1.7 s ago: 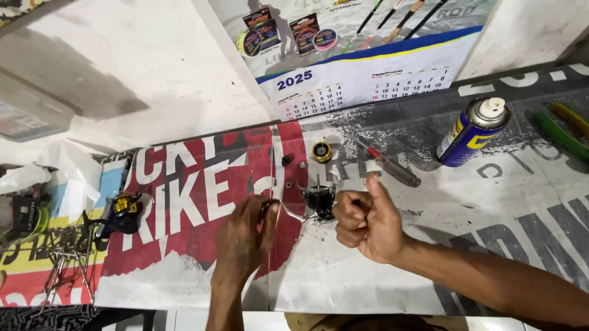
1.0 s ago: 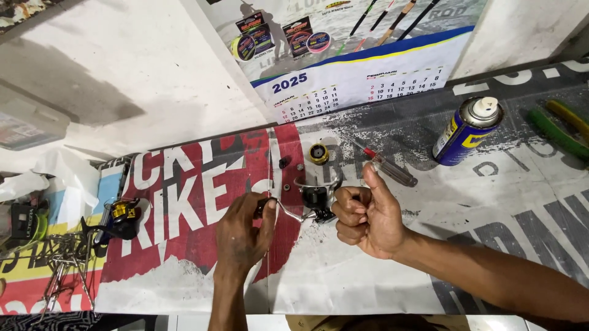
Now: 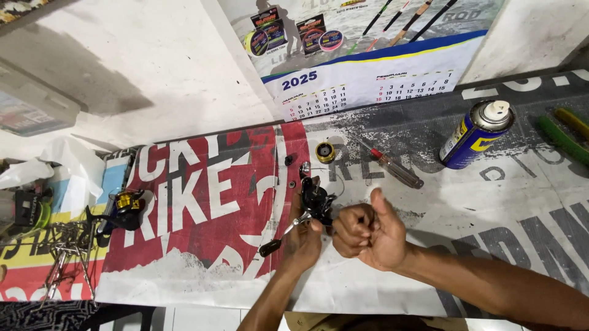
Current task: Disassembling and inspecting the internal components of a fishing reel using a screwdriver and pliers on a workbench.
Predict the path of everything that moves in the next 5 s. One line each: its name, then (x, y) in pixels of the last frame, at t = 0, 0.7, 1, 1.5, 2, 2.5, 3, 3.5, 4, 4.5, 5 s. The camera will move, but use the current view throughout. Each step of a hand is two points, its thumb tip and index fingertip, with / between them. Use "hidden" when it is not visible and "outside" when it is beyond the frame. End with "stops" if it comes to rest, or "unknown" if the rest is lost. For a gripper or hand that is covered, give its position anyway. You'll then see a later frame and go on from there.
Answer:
black spinning fishing reel with silver handle: (316, 200) (232, 180) (226, 183) (219, 182) (218, 185) (215, 184) (229, 189) (235, 192) (238, 192) (237, 191) (242, 193)
left hand: (313, 218)/(295, 191) (215, 174)/(238, 156) (206, 176)/(233, 158) (200, 178)/(224, 159) (200, 179)/(222, 164) (199, 178)/(219, 167) (212, 176)/(225, 169) (219, 184)/(234, 173) (223, 184)/(241, 175) (224, 185)/(243, 174) (229, 186)/(246, 176)
right hand: (380, 193)/(369, 234) (341, 169)/(344, 160) (334, 176)/(338, 170) (317, 200)/(314, 195) (291, 194)/(289, 180) (291, 191)/(286, 182) (292, 193)/(288, 183) (290, 191)/(285, 182) (276, 198)/(279, 193) (265, 199)/(268, 192) (264, 200)/(270, 192)

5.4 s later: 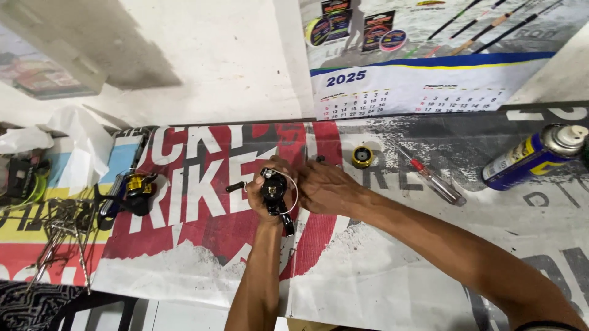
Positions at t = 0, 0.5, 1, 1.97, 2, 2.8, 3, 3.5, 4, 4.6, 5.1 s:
black spinning fishing reel with silver handle: (274, 191) (309, 201) (313, 202) (308, 197) (307, 197) (310, 197) (309, 197) (311, 198) (314, 199) (315, 200) (295, 191)
screwdriver with clear and red handle: (430, 176) (430, 176) (430, 176) (428, 174) (428, 173) (385, 180) (384, 179) (385, 179) (384, 178) (385, 178) (398, 177)
left hand: (261, 180)/(280, 173) (298, 189)/(322, 156) (306, 190)/(326, 159) (299, 185)/(322, 154) (298, 185)/(321, 154) (300, 182)/(323, 158) (301, 182)/(323, 158) (302, 182)/(323, 159) (309, 184)/(323, 157) (310, 184)/(324, 156) (284, 175)/(304, 153)
right hand: (298, 197)/(310, 191) (343, 170)/(344, 170) (341, 169)/(342, 164) (433, 184)/(436, 171) (432, 184)/(435, 169) (397, 192)/(391, 171) (396, 192)/(390, 170) (397, 191)/(391, 169) (397, 191)/(391, 168) (397, 189)/(392, 168) (413, 189)/(405, 171)

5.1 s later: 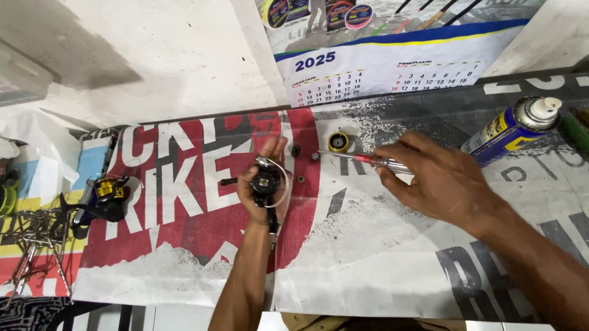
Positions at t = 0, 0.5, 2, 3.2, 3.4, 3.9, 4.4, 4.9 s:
black spinning fishing reel with silver handle: (266, 184) (274, 185) (275, 187) (304, 207) (304, 205) (301, 200) (318, 209) (294, 193)
screwdriver with clear and red handle: (372, 161) (381, 176) (340, 179) (337, 157) (337, 157) (335, 161) (335, 152) (343, 131)
left hand: (253, 169)/(273, 144) (263, 169)/(287, 143) (263, 176)/(282, 139) (299, 191)/(320, 154) (298, 190)/(320, 153) (295, 187)/(317, 149) (314, 195)/(324, 153) (287, 183)/(310, 145)
right hand: (385, 173)/(377, 154) (390, 181)/(384, 169) (348, 186)/(352, 185) (337, 165)/(337, 154) (335, 164)/(335, 156) (337, 167)/(332, 154) (336, 165)/(339, 152) (349, 149)/(353, 127)

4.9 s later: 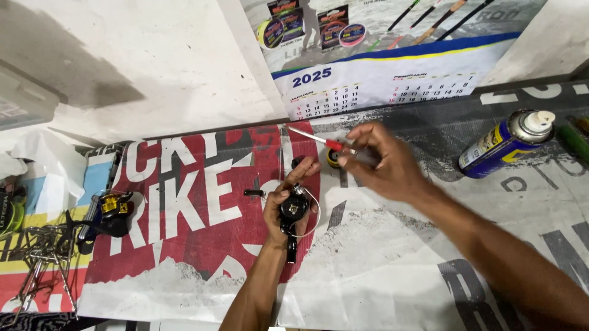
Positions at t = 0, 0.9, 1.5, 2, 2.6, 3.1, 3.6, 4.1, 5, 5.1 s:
black spinning fishing reel with silver handle: (294, 209) (293, 210) (302, 212) (301, 214) (297, 212) (291, 208) (296, 207) (295, 203) (277, 208) (278, 208)
screwdriver with clear and red handle: (340, 148) (361, 169) (358, 171) (353, 171) (359, 163) (373, 183) (359, 208) (364, 194) (371, 196) (378, 190)
left hand: (286, 199)/(309, 160) (285, 193)/(305, 165) (297, 196)/(306, 164) (295, 197)/(293, 157) (290, 196)/(277, 151) (283, 195)/(289, 158) (288, 193)/(282, 159) (284, 190)/(280, 158) (265, 196)/(286, 176) (265, 195)/(286, 178)
right hand: (347, 165)/(349, 144) (370, 177)/(367, 157) (363, 179)/(363, 161) (360, 177)/(358, 162) (370, 173)/(366, 155) (388, 196)/(381, 170) (371, 217)/(365, 200) (377, 205)/(370, 186) (387, 211)/(378, 184) (394, 204)/(384, 179)

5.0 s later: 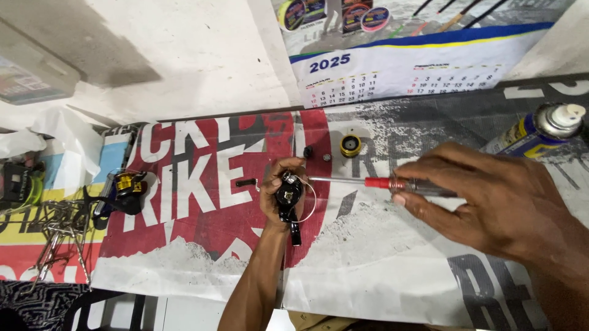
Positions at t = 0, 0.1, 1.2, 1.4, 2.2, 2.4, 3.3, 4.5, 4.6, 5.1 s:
black spinning fishing reel with silver handle: (289, 194) (290, 194) (305, 200) (306, 201) (290, 192) (286, 190) (302, 197) (297, 194) stops
screwdriver with clear and red handle: (389, 184) (396, 179) (446, 208) (438, 205) (377, 214) (380, 200) (329, 156) (371, 165) stops
left hand: (278, 181)/(300, 162) (278, 181)/(300, 164) (298, 187)/(322, 166) (299, 186)/(323, 165) (279, 178)/(310, 146) (279, 177)/(315, 144) (292, 182)/(319, 152) (285, 184)/(307, 143) stops
right hand: (406, 200)/(397, 173) (413, 194)/(403, 168) (457, 215)/(449, 201) (445, 218)/(440, 200) (392, 217)/(391, 215) (387, 204)/(384, 200) (326, 161)/(326, 145) (380, 175)/(370, 158) stops

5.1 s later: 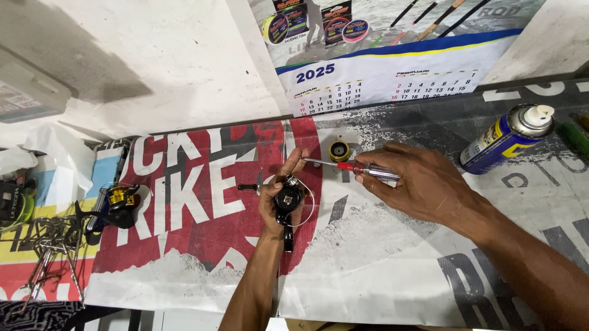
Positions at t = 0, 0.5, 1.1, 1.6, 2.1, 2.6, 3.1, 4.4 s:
screwdriver with clear and red handle: (355, 167) (356, 166) (357, 167) (353, 169) (350, 173) (348, 172) (375, 171) (367, 224)
right hand: (364, 176)/(353, 161) (364, 174)/(354, 158) (366, 174)/(356, 158) (361, 178)/(354, 161) (365, 183)/(353, 166) (361, 182)/(349, 163) (384, 181)/(376, 167) (380, 232)/(386, 230)

